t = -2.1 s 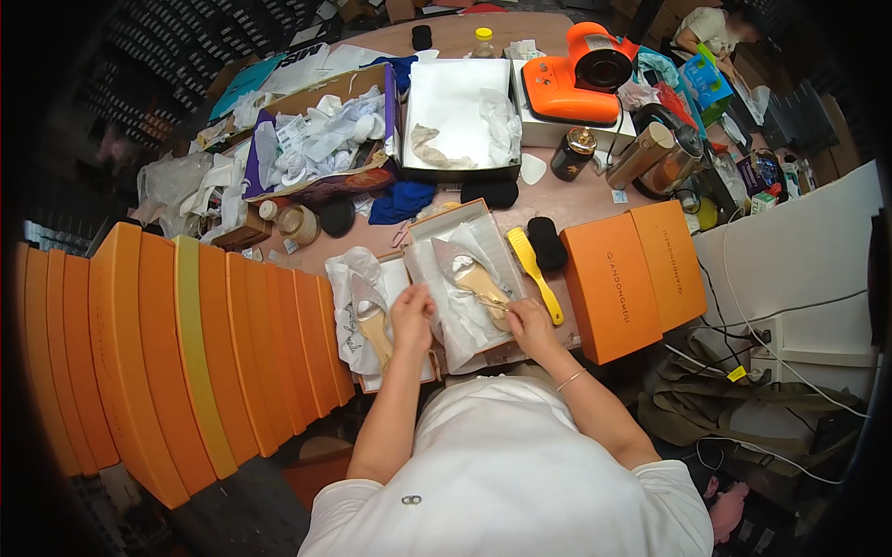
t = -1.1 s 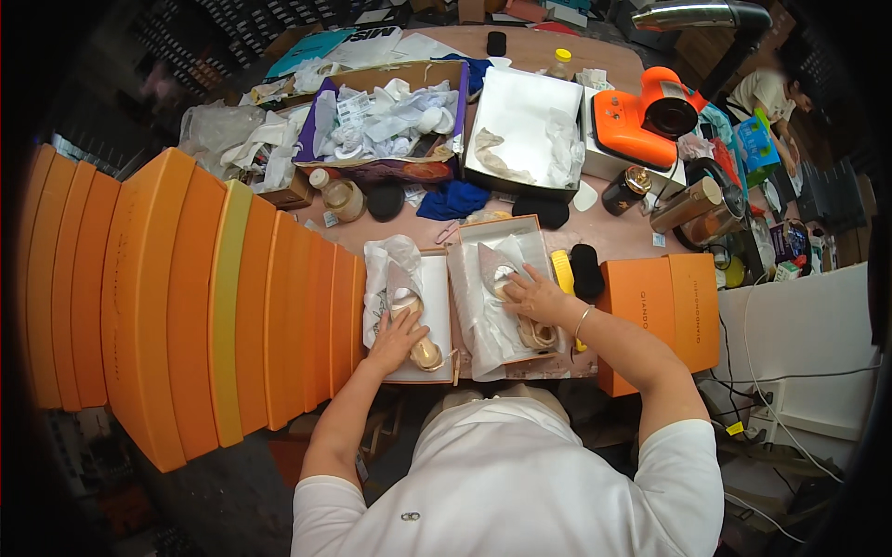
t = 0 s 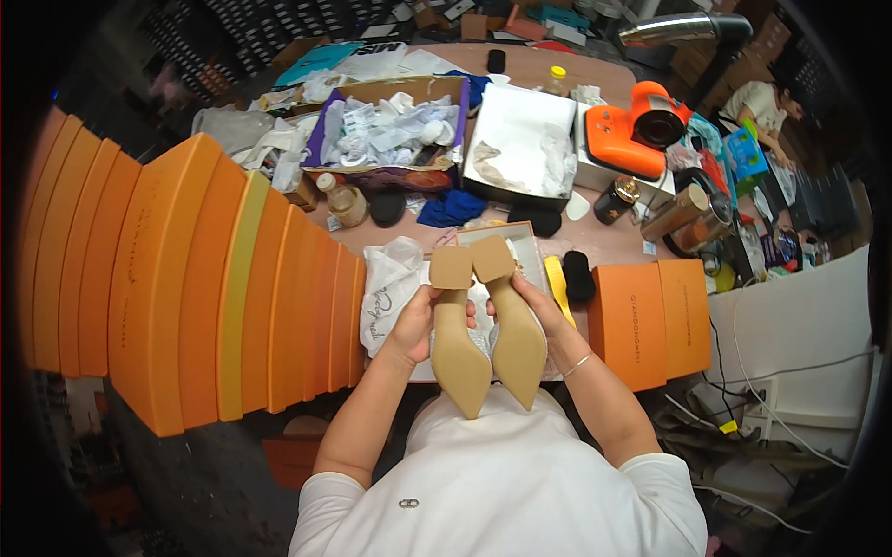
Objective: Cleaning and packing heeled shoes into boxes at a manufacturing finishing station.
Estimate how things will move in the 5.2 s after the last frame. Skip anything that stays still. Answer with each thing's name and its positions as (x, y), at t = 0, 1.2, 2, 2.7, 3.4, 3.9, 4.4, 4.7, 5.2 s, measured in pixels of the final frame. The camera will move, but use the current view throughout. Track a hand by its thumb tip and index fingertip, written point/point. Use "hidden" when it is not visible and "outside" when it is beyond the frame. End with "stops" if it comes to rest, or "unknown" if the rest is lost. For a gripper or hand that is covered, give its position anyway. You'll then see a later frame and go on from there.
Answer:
beige pointed-toe heeled shoe: (457, 338) (447, 407) (437, 343) (460, 345) (433, 347) (426, 344) (421, 347) (432, 346) (433, 345)
beige pointed-toe heeled shoe: (513, 327) (485, 269) stops
small stained wiping cloth: (495, 167) (495, 167) (483, 171) (463, 307) (417, 268) (415, 231) (414, 203) (413, 190) (407, 190)
clear plastic bottle with white cap: (340, 196) (340, 196) (340, 196) (340, 196) (340, 196) (336, 201) (340, 189) (373, 167) (365, 178)
left hand: (440, 279)/(470, 284) (446, 340)/(474, 358) (414, 304)/(441, 304) (431, 302)/(458, 299) (401, 310)/(425, 305) (395, 319)/(419, 317) (389, 320)/(412, 316) (399, 316)/(423, 311) (400, 318)/(424, 313)
right hand: (514, 273)/(487, 288) (483, 401)/(448, 375) (504, 196)/(498, 192) (466, 309)/(457, 292) (409, 262)/(409, 254) (328, 188)/(320, 180) (354, 174)/(345, 150) (418, 166)/(412, 165) (410, 169)/(407, 166)

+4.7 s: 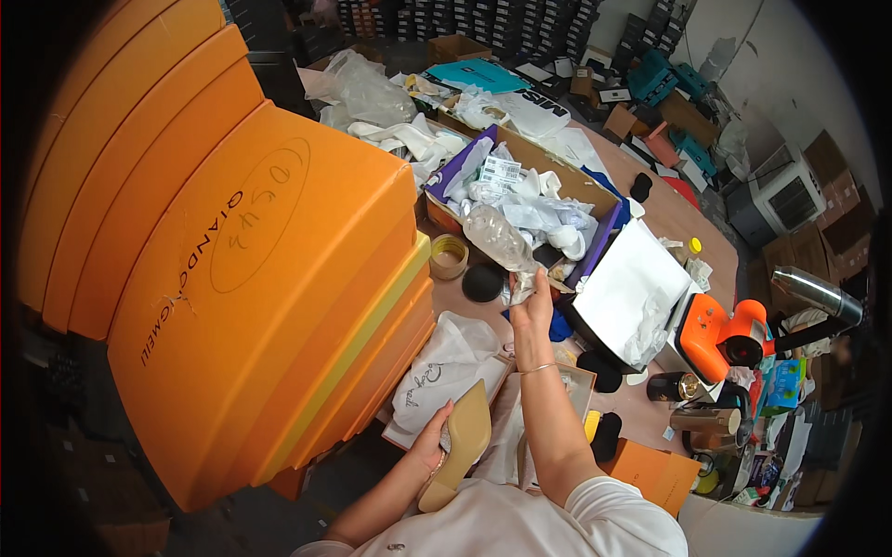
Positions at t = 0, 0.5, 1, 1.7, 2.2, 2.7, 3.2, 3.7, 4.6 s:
beige pointed-toe heeled shoe: (461, 443) (462, 441) (452, 441) (481, 479) (484, 476) (474, 472) (471, 471) (471, 469) (477, 462)
small stained wiping cloth: (523, 287) (516, 284) (522, 342) (527, 450) (541, 460) (528, 481) (515, 495) hidden hidden
clear plastic bottle with white cap: (498, 238) (485, 246) (469, 248) (445, 250) stops
left hand: (448, 401)/(470, 406) (447, 403)/(468, 407) (437, 403)/(458, 405) (483, 428)/(503, 428) (488, 429)/(507, 430) (474, 426)/(494, 427) (470, 425)/(488, 427) (474, 424)/(492, 424) (480, 419)/(501, 423)
right hand: (541, 269)/(535, 262) (534, 268)/(530, 261) (437, 245)/(437, 219) (512, 440)/(513, 436) (525, 430)/(530, 427) (481, 488)/(482, 485) (496, 486)/(496, 485) (503, 455)/(504, 453) (501, 453)/(504, 451)

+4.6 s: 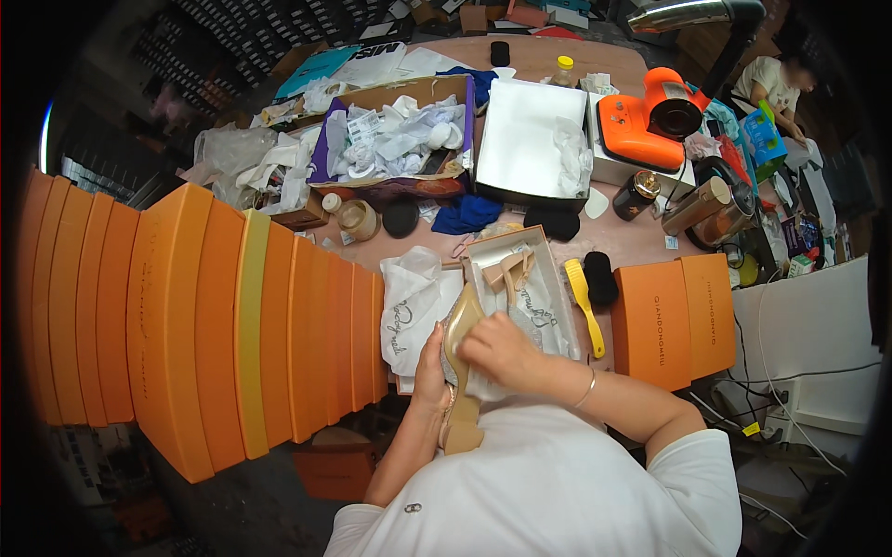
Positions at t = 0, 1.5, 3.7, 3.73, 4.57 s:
beige pointed-toe heeled shoe: (463, 365) (468, 364) (457, 352) (457, 350) (418, 329)
beige pointed-toe heeled shoe: (510, 281) (510, 281) (510, 281) (510, 281) (518, 301)
small stained wiping cloth: hidden (509, 299) (485, 351) (481, 351) (593, 308)
left hand: (437, 324)/(463, 317) (434, 329)/(460, 319) (400, 322)/(434, 309) (401, 321)/(435, 308) (487, 315)/(506, 293)
right hand: (469, 343)/(468, 339) (504, 283)/(507, 279) (492, 358)/(489, 345) (489, 358)/(485, 346) (610, 293)/(606, 288)

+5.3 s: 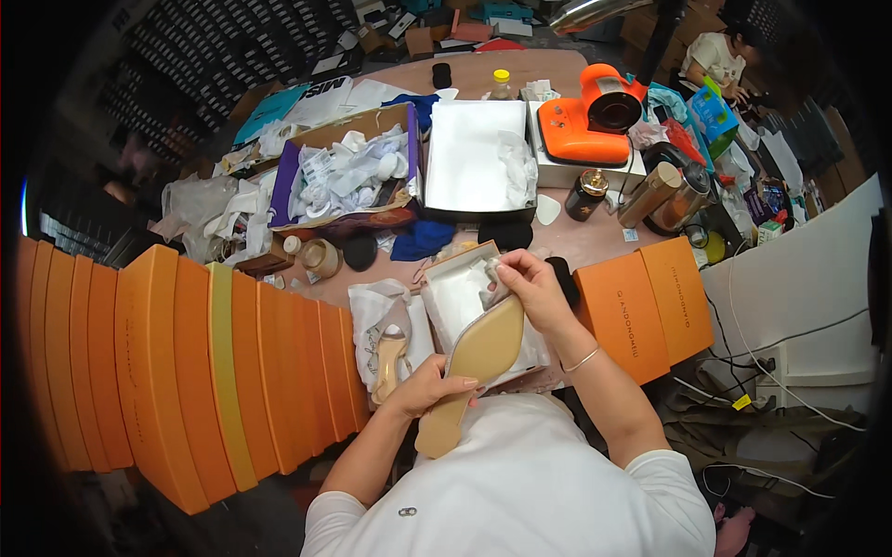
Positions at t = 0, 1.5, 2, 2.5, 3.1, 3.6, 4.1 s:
beige pointed-toe heeled shoe: (475, 370) (390, 379) (404, 378) (398, 377) (392, 379) (433, 371) (434, 350)
small stained wiping cloth: (493, 283) (343, 194) (374, 234) (379, 268) (390, 325) (454, 347) hidden
clear plastic bottle with white cap: (309, 253) (321, 234) (341, 231) (310, 250) stops
left hand: (470, 380)/(480, 371) (373, 364)/(405, 344) (376, 361)/(426, 347) (377, 363)/(414, 347) (365, 359)/(397, 343) (399, 342)/(435, 330) (396, 346)/(433, 331)
right hand: (500, 270)/(494, 268) (338, 204)/(341, 177) (378, 219)/(376, 216) (312, 242)/(298, 223) (393, 324)/(384, 314) (436, 318)/(441, 314) (438, 323)/(439, 318)

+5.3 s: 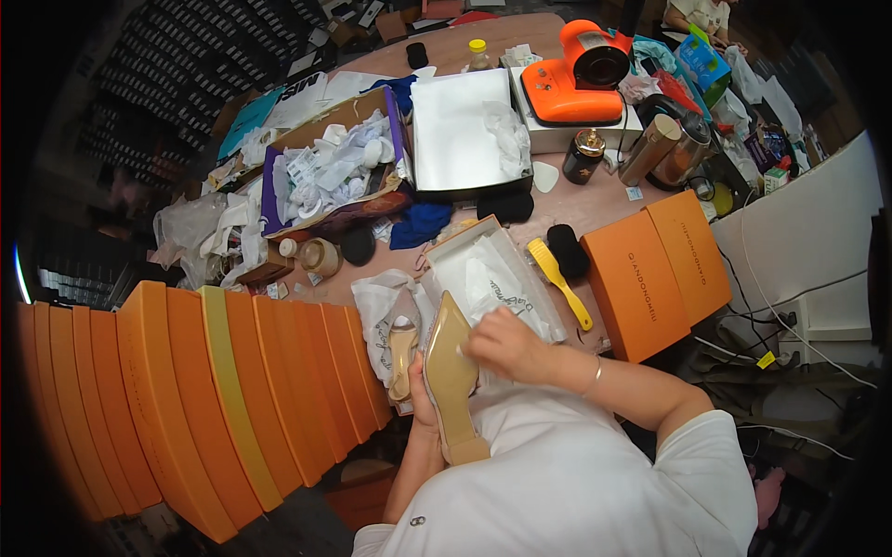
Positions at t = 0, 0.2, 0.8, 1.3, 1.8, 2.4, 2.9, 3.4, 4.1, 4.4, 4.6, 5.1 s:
beige pointed-toe heeled shoe: (401, 348) (401, 348) (401, 348) (401, 348) (401, 348) (397, 349) (447, 354) (401, 334) stops
beige pointed-toe heeled shoe: (452, 380) (454, 376) (440, 371) (450, 358) (468, 314) (468, 295) (468, 295) (468, 295) (468, 295) (481, 297) (485, 294) (493, 271)
small stained wiping cloth: hidden (459, 385) hidden hidden (514, 251) hidden hidden (554, 339) (552, 259) (550, 224) (544, 176) (544, 176)
left hand: (412, 356)/(454, 340) (404, 354)/(446, 334) (407, 353)/(448, 332) (408, 343)/(451, 326) (453, 303)/(431, 289) (429, 371)/(433, 361) (479, 380)/(480, 375) (407, 354)/(399, 345) (502, 355)/(503, 323) (515, 347)/(496, 313) (507, 331)/(495, 322) (501, 320)/(500, 306)
right hand: (475, 349)/(473, 344) (474, 394)/(472, 389) (441, 360)/(437, 357) (468, 361)/(467, 357) (506, 246)/(508, 243) (475, 292)/(476, 287) (464, 334)/(456, 330) (552, 347)/(551, 331) (554, 283)/(548, 269) (548, 244)/(544, 233) (526, 258)/(523, 238) (530, 378)/(516, 305)

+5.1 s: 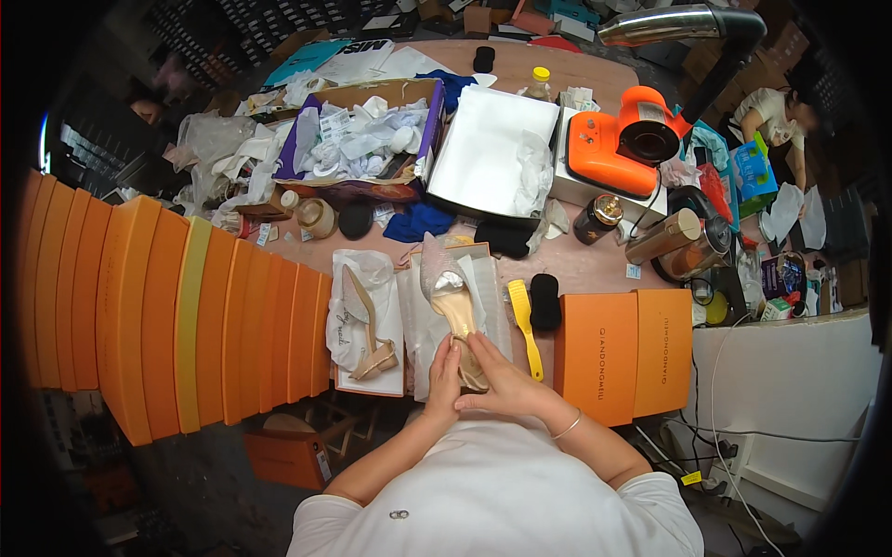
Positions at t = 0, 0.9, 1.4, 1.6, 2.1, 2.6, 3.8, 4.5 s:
beige pointed-toe heeled shoe: (452, 306) (595, 305) (534, 344) (529, 362) (440, 419) (441, 411) hidden hidden
white dust bag with script logo: (474, 299) (458, 324) (457, 255) (462, 254) (440, 249) (454, 295) (548, 361) (606, 368)
left hand: (455, 345)/(460, 330) (433, 281)/(434, 283) (462, 350)/(446, 303) (482, 329)/(470, 292) (441, 261)/(434, 258) (402, 316)/(399, 300) (509, 449)/(529, 444) (378, 332)/(382, 327)
right hand: (458, 408)/(473, 337) (604, 383)/(555, 357) (571, 412)/(524, 381) (565, 428)/(527, 391) (534, 454)/(497, 404) (521, 411)/(481, 376) (554, 375)/(551, 356) (493, 412)/(494, 400)

